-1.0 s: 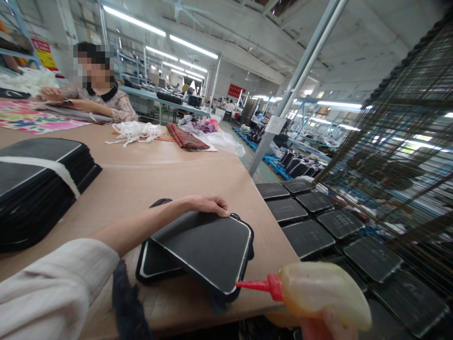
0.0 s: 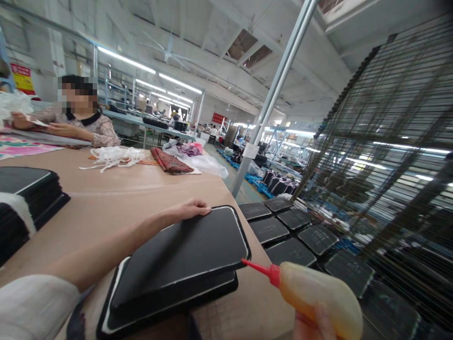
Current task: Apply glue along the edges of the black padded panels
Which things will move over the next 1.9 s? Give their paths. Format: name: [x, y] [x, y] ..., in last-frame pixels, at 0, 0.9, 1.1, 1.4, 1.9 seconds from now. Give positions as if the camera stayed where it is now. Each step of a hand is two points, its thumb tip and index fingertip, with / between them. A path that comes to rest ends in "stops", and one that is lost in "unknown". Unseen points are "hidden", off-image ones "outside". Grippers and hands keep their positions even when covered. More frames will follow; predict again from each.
black padded panel: [183, 257] [167, 276] [167, 279] [167, 283] [174, 288]
glue bottle with red nozzle: [317, 297] [303, 271] [302, 271] [296, 273] [294, 279]
left hand: [216, 211]/[205, 216] [208, 217]/[202, 225] [207, 218]/[202, 226] [207, 221]/[203, 230] [206, 223]/[201, 231]
right hand: [303, 304]/[321, 302] [308, 271]/[317, 263] [305, 272]/[313, 263] [298, 275]/[306, 266] [283, 292]/[295, 286]

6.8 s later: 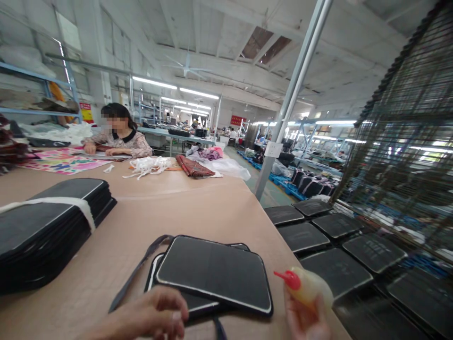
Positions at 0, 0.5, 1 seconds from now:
left hand: [185, 308]/[189, 309] [230, 261]/[232, 236] [232, 255]/[236, 245]
right hand: [319, 289]/[308, 278] [320, 299]/[311, 288] [326, 301]/[315, 291]

